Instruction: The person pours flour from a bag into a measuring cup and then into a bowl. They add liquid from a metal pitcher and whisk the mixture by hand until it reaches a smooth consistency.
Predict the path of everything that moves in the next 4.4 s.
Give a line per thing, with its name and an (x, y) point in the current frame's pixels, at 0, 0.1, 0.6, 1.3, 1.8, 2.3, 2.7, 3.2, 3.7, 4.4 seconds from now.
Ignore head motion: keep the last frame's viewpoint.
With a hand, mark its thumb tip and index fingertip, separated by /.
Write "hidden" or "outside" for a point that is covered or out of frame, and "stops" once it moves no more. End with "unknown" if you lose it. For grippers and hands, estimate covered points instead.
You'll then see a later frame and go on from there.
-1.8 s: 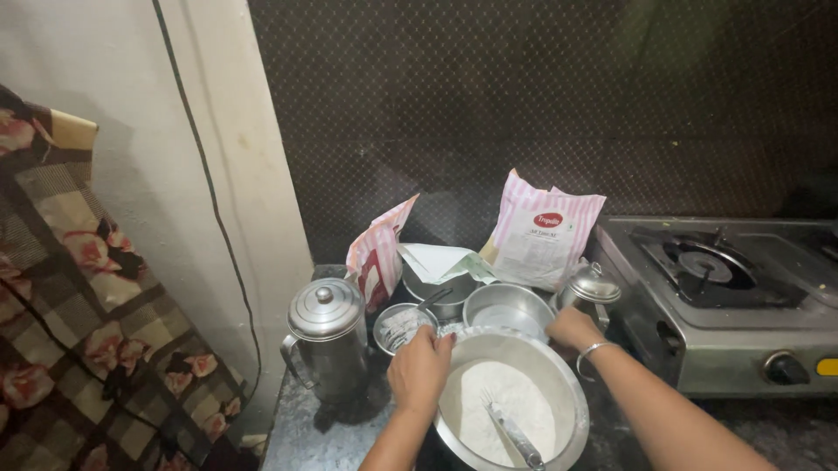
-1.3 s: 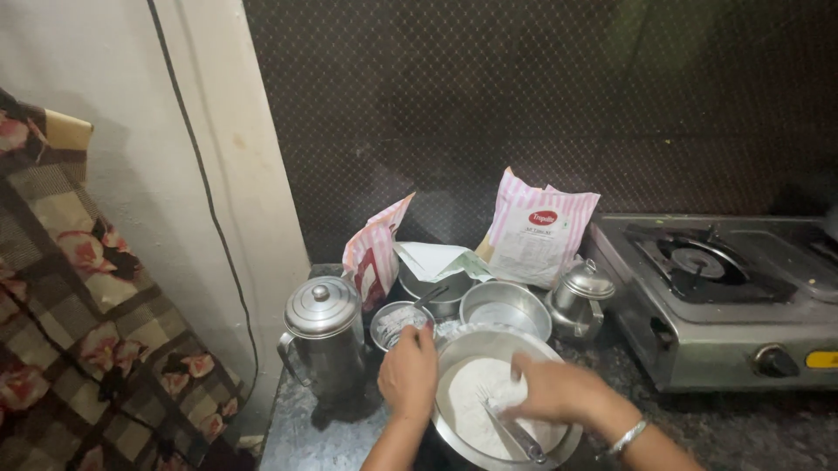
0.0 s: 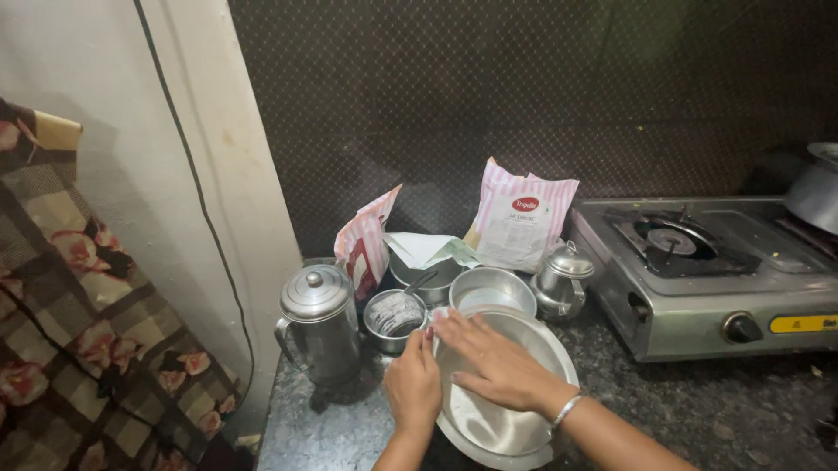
large metal mixing bowl: (503, 387) (503, 385) (495, 380) (491, 378) (496, 381) (499, 376) (504, 368) stops
small steel whisk: hidden hidden (495, 350) (505, 334) (532, 340) (519, 365) (527, 340) (513, 323) (510, 346) (510, 354)
tall lidded steel pitcher: (321, 326) (321, 326) (321, 326) (321, 326) (321, 326) (321, 326) (321, 326) (321, 326) (320, 320) (342, 374)
left hand: (428, 335)/(429, 341) (425, 338)/(427, 341) (425, 335)/(418, 341) (426, 335)/(420, 339) (428, 336)/(420, 340) (427, 337)/(419, 342) (424, 336)/(415, 344) (424, 324)/(420, 336) (294, 301)/(257, 318) (315, 315)/(312, 358)
right hand: (455, 378)/(441, 316) (466, 378)/(438, 340) (512, 360)/(510, 340) (494, 314)/(508, 317) (523, 330)/(526, 338) (505, 358)/(506, 367) (514, 337)/(525, 349) (511, 319)/(509, 323) (500, 337)/(503, 345) (502, 345)/(507, 351)

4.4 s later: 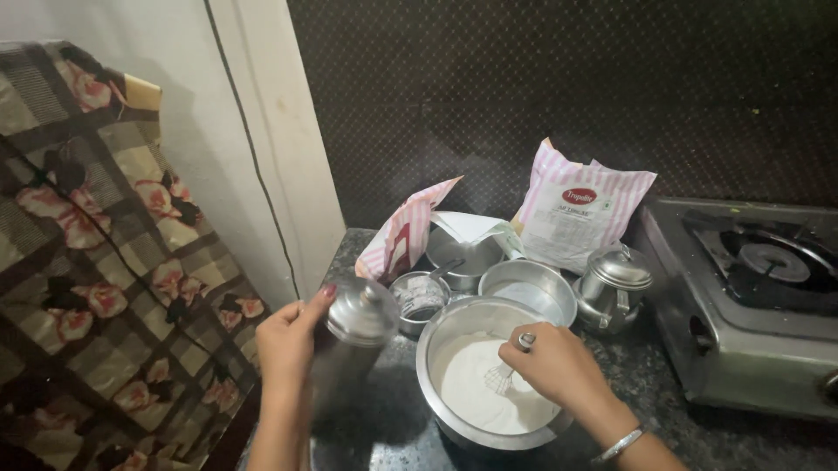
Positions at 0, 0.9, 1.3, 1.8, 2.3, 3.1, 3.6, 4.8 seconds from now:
tall lidded steel pitcher: (348, 347) (357, 359) (356, 356) (362, 352) (364, 352) (376, 352) (368, 337) (363, 336)
left hand: (322, 288)/(315, 327) (431, 313)/(400, 320) (433, 317)/(405, 316) (442, 323)/(416, 318) (442, 326)/(416, 326) (370, 292)/(365, 314) (336, 290)/(339, 302) (460, 313)/(453, 298)

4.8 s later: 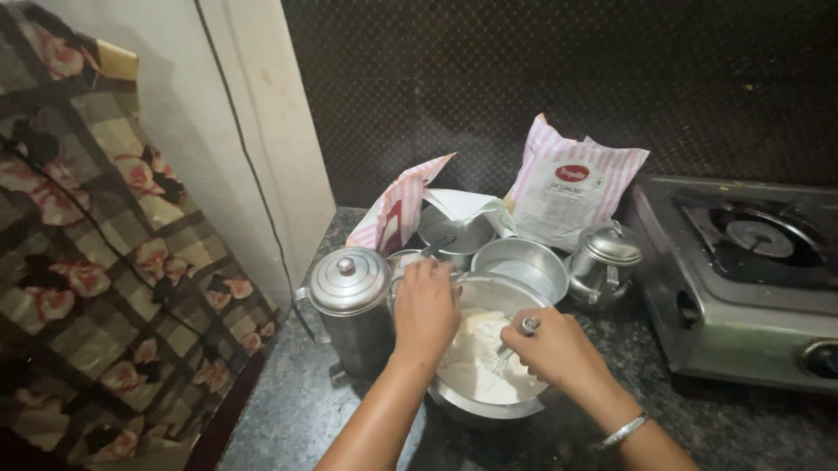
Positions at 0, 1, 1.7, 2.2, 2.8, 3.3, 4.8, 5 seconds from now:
large metal mixing bowl: (487, 347) (503, 352) stops
small steel whisk: (512, 347) (516, 349) (491, 323) (493, 318) (503, 307) (532, 331) (480, 321) (502, 352)
left hand: (455, 287)/(448, 271) (456, 286)/(447, 290) stops
right hand: (508, 331)/(509, 341) (505, 336)/(510, 349) (495, 312)/(495, 318) (495, 307)/(495, 314) (503, 302)/(509, 310) (528, 319)/(532, 330) (481, 306)/(481, 318) (491, 342)/(493, 358)

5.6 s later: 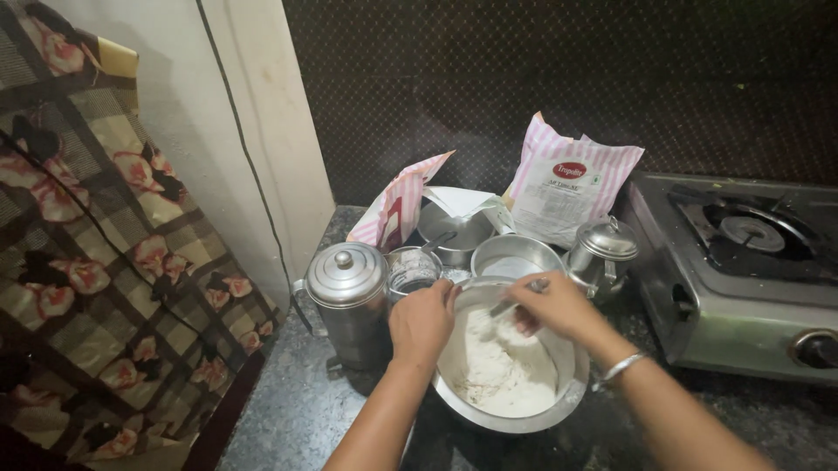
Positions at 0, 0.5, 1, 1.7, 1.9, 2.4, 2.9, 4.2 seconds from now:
small steel whisk: (508, 306) (558, 342) (498, 323) (520, 309) (495, 328) (561, 326) (497, 347) (516, 327)
left hand: (458, 289)/(446, 295) (454, 295)/(444, 304) (463, 296)/(452, 300) (468, 283)/(456, 287) (465, 282)/(455, 287) (466, 285)/(454, 289) (468, 284)/(456, 288) (380, 220)/(367, 207)
right hand: (514, 290)/(508, 299) (546, 327)/(551, 343) (499, 299)/(498, 317) (515, 306)/(515, 307) (485, 322)/(484, 333) (549, 330)/(549, 331) (485, 345)/(484, 356) (510, 310)/(513, 313)

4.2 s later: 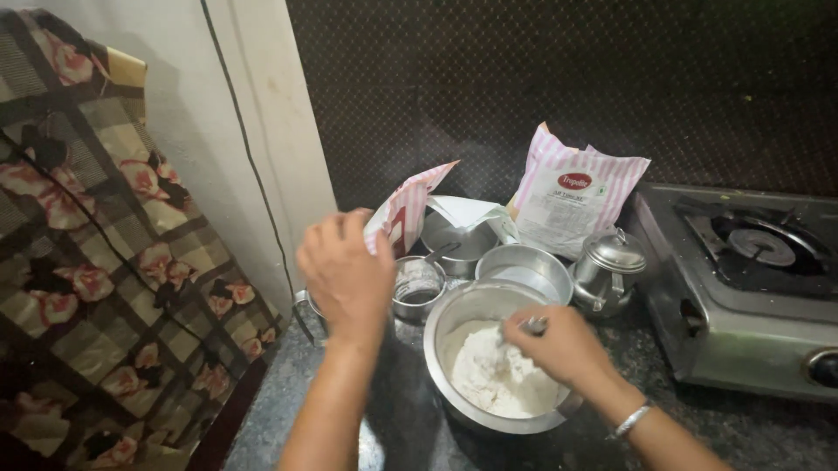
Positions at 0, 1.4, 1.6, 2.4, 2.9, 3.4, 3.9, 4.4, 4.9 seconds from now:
small steel whisk: (515, 339) (515, 352) (515, 351) (513, 350) (508, 353) (511, 355) (511, 354) (515, 349) (520, 325)
tall lidded steel pitcher: (354, 314) (378, 312) (382, 312) (392, 311) (382, 323) (369, 322) (364, 310) stops
left hand: (382, 231)/(369, 218) (454, 270)/(425, 266) (461, 275)/(434, 267) (482, 293)/(458, 286) (446, 272)/(420, 272) (341, 261)/(342, 271) (321, 264)/(327, 263) (429, 276)/(423, 273) (459, 292)/(449, 302)
right hand: (509, 321)/(512, 325) (508, 336)/(514, 343) (508, 336)/(513, 340) (506, 339)/(511, 344) (501, 340)/(509, 344) (501, 337)/(509, 338) (503, 338)/(511, 333) (506, 339)/(509, 349) (515, 311)/(514, 322)

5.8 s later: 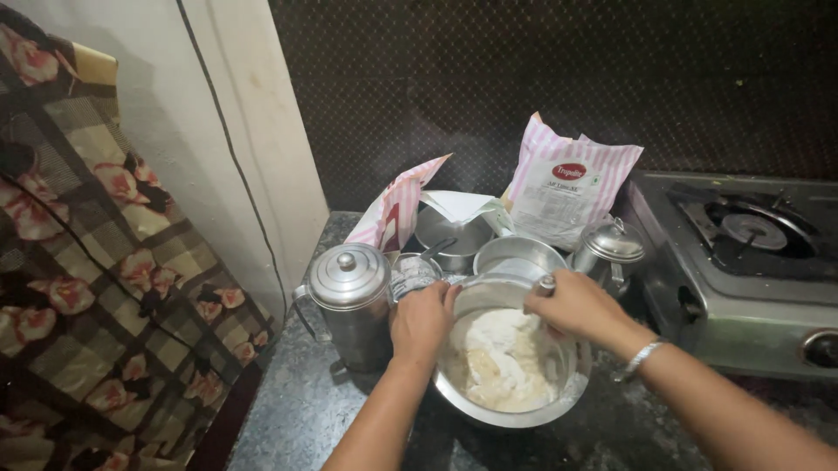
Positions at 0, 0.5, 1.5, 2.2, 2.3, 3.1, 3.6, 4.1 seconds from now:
large metal mixing bowl: (511, 351) (516, 359) (510, 367) (517, 366) (514, 367) (512, 368) (518, 369) (521, 372)
small steel whisk: (541, 314) (500, 347) (555, 371) (561, 339) (531, 315) (524, 373) (547, 370) (570, 362)
right hand: (528, 307)/(538, 320) (487, 337)/(490, 358) (542, 362)/(544, 371) (543, 339)/(552, 346) (517, 318)/(523, 330) (511, 379)/(515, 389) (530, 375)/(535, 378) (553, 363)/(552, 371)

